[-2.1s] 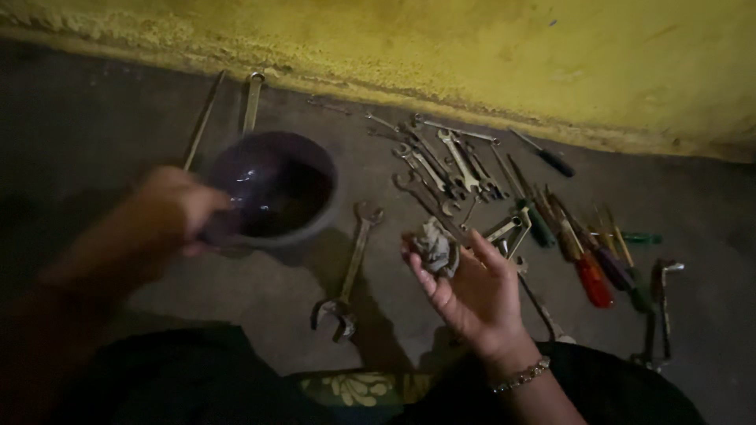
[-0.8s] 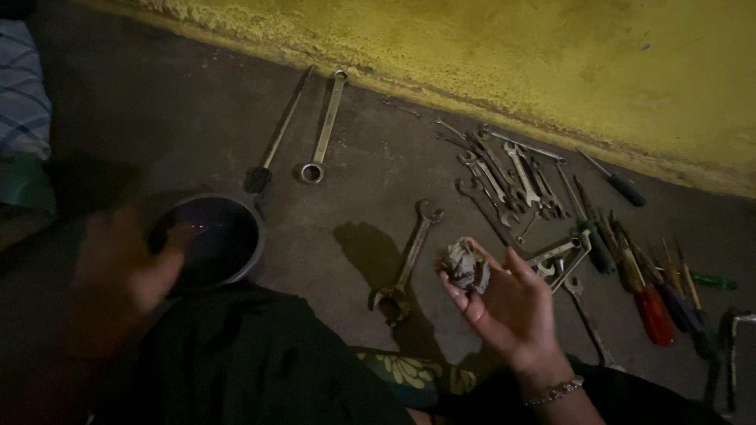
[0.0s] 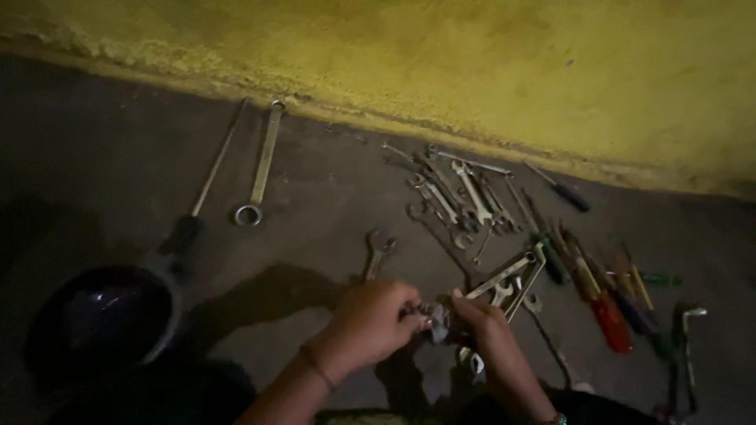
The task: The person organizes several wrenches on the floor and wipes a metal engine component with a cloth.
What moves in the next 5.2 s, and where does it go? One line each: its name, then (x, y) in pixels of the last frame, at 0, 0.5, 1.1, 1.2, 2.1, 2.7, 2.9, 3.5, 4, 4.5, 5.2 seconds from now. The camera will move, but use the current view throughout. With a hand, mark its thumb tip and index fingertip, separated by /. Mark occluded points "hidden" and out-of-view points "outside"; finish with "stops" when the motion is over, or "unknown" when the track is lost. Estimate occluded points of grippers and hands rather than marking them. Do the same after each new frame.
grey cloth rag: (433, 320) (452, 295) (453, 290) (440, 281) (382, 274) (423, 295) (417, 313) (425, 274) (426, 275) (426, 266) (431, 276)
large open-ended wrench: (371, 274) (371, 274) (371, 274) (371, 274) (371, 274) (371, 274) (371, 274) (371, 274) (371, 274) (357, 289) (361, 295)
left hand: (423, 322)/(411, 319) (401, 263)/(396, 264) (394, 261)/(396, 258) (372, 237)/(374, 234) (378, 221)/(383, 229) (409, 318)/(406, 279) (379, 289)/(375, 244) (382, 262)/(366, 192) (369, 252)/(354, 202) (353, 316)/(332, 294) (356, 318)/(346, 309)
right hand: (454, 287)/(436, 315) (494, 281)/(470, 278) (521, 284)/(506, 286) (541, 293)/(517, 291) (457, 282)/(466, 265) (459, 268)/(454, 286) (440, 300)/(442, 298) (524, 263)/(451, 252) (550, 271)/(453, 260) (544, 254)/(455, 231) (546, 257)/(453, 238)

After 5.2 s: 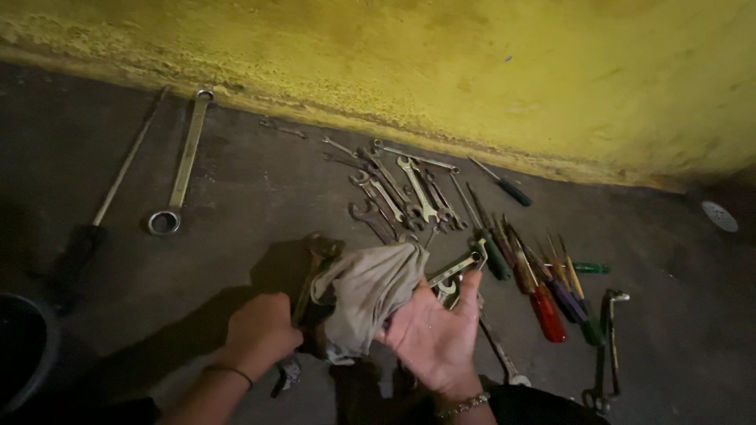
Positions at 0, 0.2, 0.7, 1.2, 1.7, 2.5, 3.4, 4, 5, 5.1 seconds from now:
grey cloth rag: (369, 293) (368, 293) (393, 274) (313, 303) (331, 319) (323, 311) (345, 337) hidden (317, 305) (318, 306)
large open-ended wrench: (300, 309) (299, 311) (322, 312) (315, 365) (304, 329) (288, 311) hidden hidden (271, 303) (259, 299)
left hand: (293, 337)/(282, 327) (292, 335)/(282, 327) (332, 316)/(337, 318) (334, 349)/(343, 347) (295, 295)/(304, 300) (270, 267)/(281, 293) (313, 289)/(297, 305) (317, 304)/(303, 315) (277, 252)/(260, 262) (277, 249)/(255, 274)
right hand: (485, 270)/(392, 250) (485, 271)/(392, 253) (457, 269)/(408, 250) (344, 336)/(316, 331) (336, 325)/(335, 308) (309, 330)/(302, 296) (308, 301)/(306, 301) (377, 319)/(314, 302) (320, 312)/(324, 294) (345, 303)/(327, 327)

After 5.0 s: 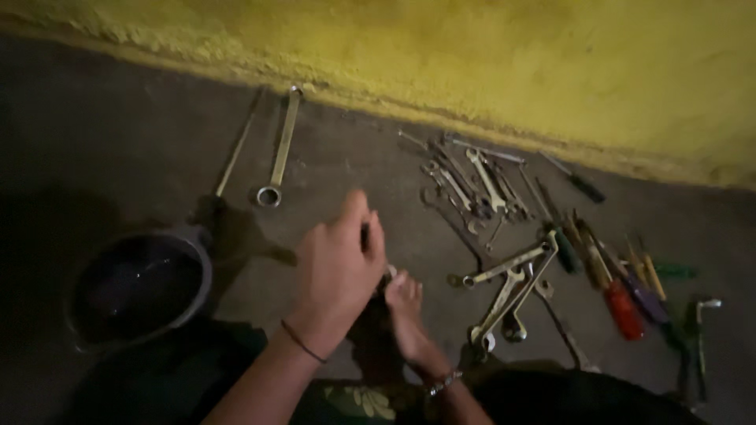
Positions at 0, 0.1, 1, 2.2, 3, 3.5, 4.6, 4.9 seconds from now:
grey cloth rag: (387, 279) (387, 281) (398, 276) (572, 279) (363, 228) (399, 280) (383, 301) (374, 253)
large open-ended wrench: (371, 254) (363, 249) (407, 255) (373, 265) (395, 291) (380, 274) (384, 278) (372, 259)
left hand: (374, 214)/(361, 221) (375, 211)/(357, 231) (408, 238)/(389, 220) (352, 180)/(351, 211) (337, 192)/(381, 194) (311, 198)/(371, 209) (323, 190)/(373, 214) (324, 189)/(371, 215)
right hand: (392, 283)/(392, 270) (413, 278)/(394, 301) (408, 283)/(403, 276) (588, 320)/(677, 286) (364, 258)/(373, 221) (412, 292)/(414, 288) (407, 295)/(408, 278) (379, 261)/(380, 232)

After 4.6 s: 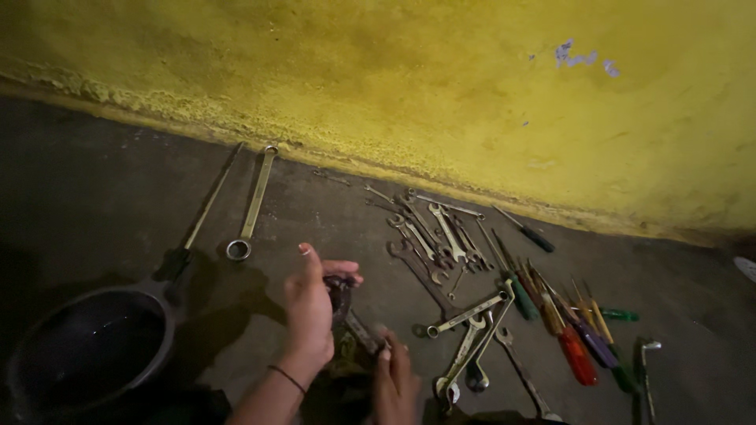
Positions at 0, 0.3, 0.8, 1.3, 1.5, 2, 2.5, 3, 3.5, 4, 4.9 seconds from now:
grey cloth rag: (360, 354) (351, 306) (365, 367) (386, 360) (389, 366) (384, 381) (379, 395) (367, 423) (371, 420) (417, 342) (446, 329)
large open-ended wrench: (360, 331) (349, 312) (363, 332) (380, 334) (392, 341) (383, 346) (389, 354) (392, 332) (373, 337) (388, 328) (412, 314)
left hand: (304, 247)/(350, 268) (305, 246)/(349, 270) (310, 241)/(348, 277) (373, 273)/(409, 306) (411, 300)/(421, 318) (400, 288)/(398, 317) (411, 302)/(418, 320) (436, 320)/(428, 342) (415, 306)/(389, 336) (407, 279)/(415, 309) (425, 325)/(423, 317)
right hand: (383, 347)/(385, 329) (356, 314)/(357, 285) (393, 367)/(396, 342) (388, 366)/(388, 345) (389, 353)/(397, 317) (401, 377)/(396, 349) (399, 379)/(391, 349) (409, 374)/(399, 351) (389, 388)/(379, 372) (407, 349)/(402, 324) (454, 323)/(457, 304)

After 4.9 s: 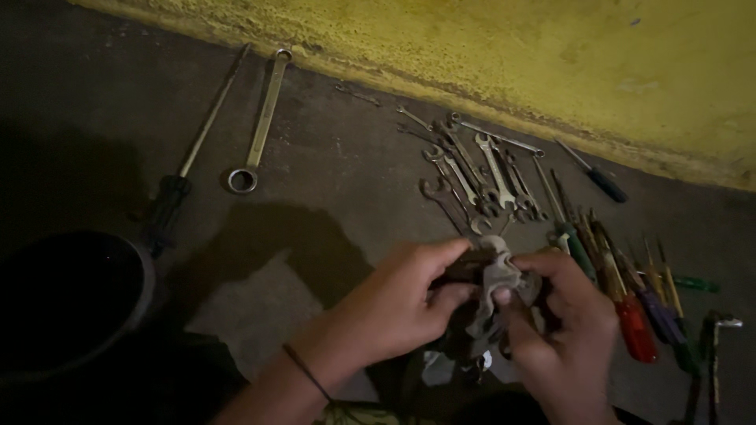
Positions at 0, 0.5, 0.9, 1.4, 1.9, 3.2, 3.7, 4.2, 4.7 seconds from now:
grey cloth rag: (494, 295) (451, 332) (519, 285) (453, 268) (541, 277) (369, 304) (376, 312) (386, 311) (386, 312)
large open-ended wrench: (455, 277) (459, 272) (476, 282) (460, 300) (454, 314) (361, 278) (365, 284) (374, 289) (376, 258)
left hand: (473, 295)/(471, 283) (457, 279)/(452, 273) (482, 294)/(472, 299) (474, 300)/(478, 283) (489, 312)/(491, 292) (361, 222)/(378, 236) (380, 226)/(377, 265) (412, 253)/(383, 283) (359, 192)/(375, 223)
right hand: (505, 290)/(512, 265) (492, 291)/(490, 276) (550, 259)/(544, 271) (487, 276)/(462, 246) (567, 272)/(553, 259) (373, 316)/(385, 290) (376, 329)/(363, 304) (389, 325)/(377, 297) (391, 315)/(383, 294)

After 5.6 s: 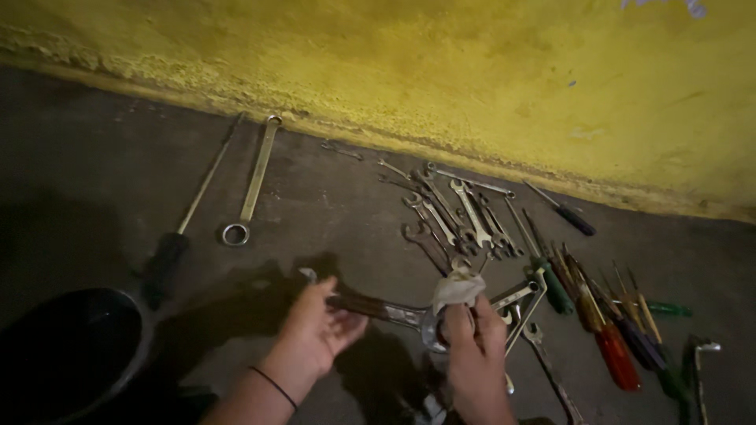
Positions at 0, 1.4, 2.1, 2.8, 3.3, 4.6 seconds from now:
grey cloth rag: (457, 295) (476, 304) (449, 298) (493, 308) (426, 303) (423, 313)
large open-ended wrench: (380, 311) (428, 304) (415, 311) (435, 330) (393, 326) (393, 336)
left hand: (330, 280)/(343, 296) (439, 295)/(449, 295) (432, 305)/(432, 308) (438, 320)/(422, 333) (398, 331)/(412, 304) (421, 273)/(431, 315)
right hand: (451, 299)/(447, 298) (486, 325)/(480, 269) (452, 309)/(456, 268) (533, 303)/(516, 280) (417, 313)/(423, 261) (401, 325)/(403, 307)

